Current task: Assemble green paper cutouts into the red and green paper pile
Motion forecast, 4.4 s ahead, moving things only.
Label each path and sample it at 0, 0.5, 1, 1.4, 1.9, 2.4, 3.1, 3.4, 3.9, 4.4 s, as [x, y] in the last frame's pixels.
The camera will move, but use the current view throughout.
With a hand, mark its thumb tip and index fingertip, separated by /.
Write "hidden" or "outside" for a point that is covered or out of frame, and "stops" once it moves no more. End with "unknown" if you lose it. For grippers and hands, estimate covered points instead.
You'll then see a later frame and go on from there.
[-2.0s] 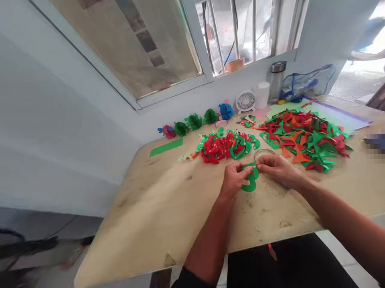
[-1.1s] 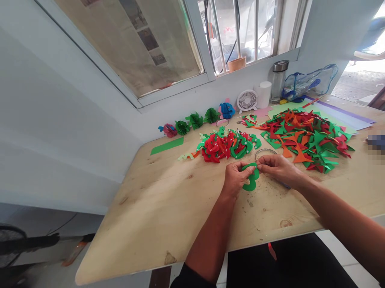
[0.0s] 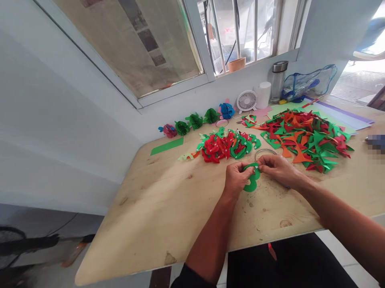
green paper cutout with holes: [252, 178] [253, 178] [251, 178] [251, 176] [253, 177] [254, 179] [256, 171] [257, 167] [257, 161] [255, 168]
left hand: [256, 168]/[254, 170] [256, 169]/[256, 171] [255, 168]/[255, 169] [247, 158]/[253, 165] [260, 167]/[255, 170] [260, 167]/[257, 171] [260, 166]/[257, 168] [266, 176]/[256, 156] [263, 171]/[257, 158] [254, 164]/[256, 162]
right hand: [257, 169]/[262, 172] [257, 169]/[266, 171] [257, 167]/[259, 172] [257, 165]/[261, 170] [258, 165]/[260, 168] [256, 161]/[261, 168] [258, 159]/[265, 168] [260, 157]/[266, 166] [259, 156]/[264, 167] [259, 159]/[263, 167]

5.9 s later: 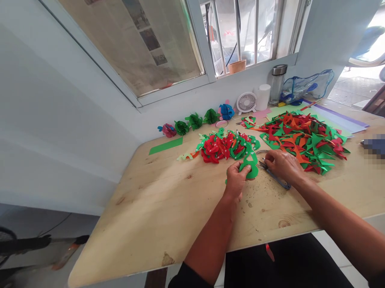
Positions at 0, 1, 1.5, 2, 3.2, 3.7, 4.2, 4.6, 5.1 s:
right hand: [266, 160]/[268, 163] [259, 159]/[263, 163] [254, 165]/[258, 168] [253, 166]/[258, 169] [253, 166]/[258, 169] [256, 163]/[257, 165] [262, 158]/[262, 161] [270, 154]/[268, 156] [268, 157]/[263, 158]

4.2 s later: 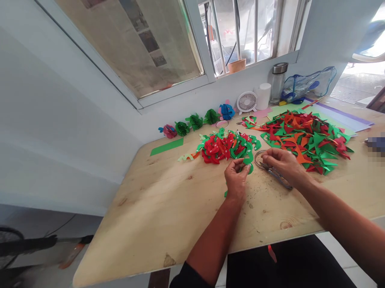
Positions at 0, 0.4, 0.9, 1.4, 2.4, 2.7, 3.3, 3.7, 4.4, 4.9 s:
green paper cutout with holes: [248, 162] [246, 161] [256, 166] [256, 166] [250, 163] [254, 168] [264, 181] stops
small white tape piece: hidden hidden hidden hidden [263, 157] [267, 153] [260, 162] [259, 163] [258, 164] [254, 164]
left hand: [253, 165]/[246, 161] [251, 165]/[245, 161] [259, 169]/[256, 166] [258, 170]/[255, 167] [250, 164]/[244, 150] [255, 168]/[257, 158] [256, 166]/[257, 161] [258, 166]/[260, 165] [257, 166]/[259, 169] [252, 165]/[254, 166]
right hand: [262, 158]/[263, 161] [271, 154]/[269, 156] [269, 157]/[264, 158] [268, 159]/[268, 161] [265, 156]/[266, 160] [268, 153]/[269, 157] [262, 162]/[263, 165] [260, 163]/[261, 165] [258, 165]/[260, 167] [257, 165]/[255, 164]

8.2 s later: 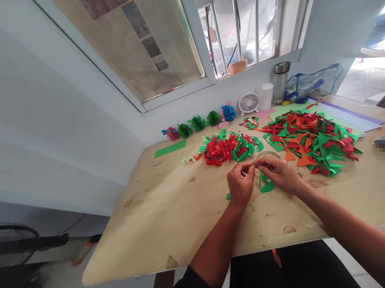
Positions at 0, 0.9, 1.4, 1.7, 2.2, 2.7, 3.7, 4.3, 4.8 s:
small white tape piece: [253, 165] [253, 167] [255, 167] [257, 164] [257, 165] [256, 165] [255, 165] [257, 165] [267, 154]
right hand: [258, 167]/[252, 167] [257, 168]/[252, 168] [258, 166]/[258, 169] [259, 164]/[260, 167] [259, 165]/[259, 166] [258, 166]/[259, 167] [257, 166]/[256, 165] [258, 164]/[261, 169] [269, 154]/[270, 157]

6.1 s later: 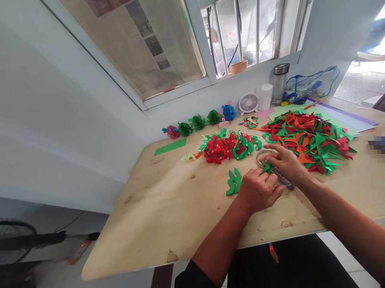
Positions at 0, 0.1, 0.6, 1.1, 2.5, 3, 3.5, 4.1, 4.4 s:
green paper cutout with holes: [268, 168] [268, 166] [264, 168] [246, 165] hidden hidden hidden hidden hidden
curved green paper cutout: hidden hidden hidden hidden [237, 183] [237, 183] [250, 178] [250, 173] [255, 163]
left hand: [286, 189]/[280, 188] [281, 186]/[282, 183] [266, 169]/[270, 174] [246, 158]/[251, 162] [235, 171]/[230, 173] [231, 168]/[229, 179] [242, 152]/[242, 166] [235, 155]/[239, 157] [230, 153]/[239, 154]
right hand: [262, 157]/[262, 148] [263, 157]/[263, 147] [266, 151]/[265, 144] [268, 149]/[268, 143] [264, 155]/[263, 147] [263, 156]/[261, 148] [256, 165]/[252, 154] [252, 170]/[249, 157] [258, 161]/[257, 148]

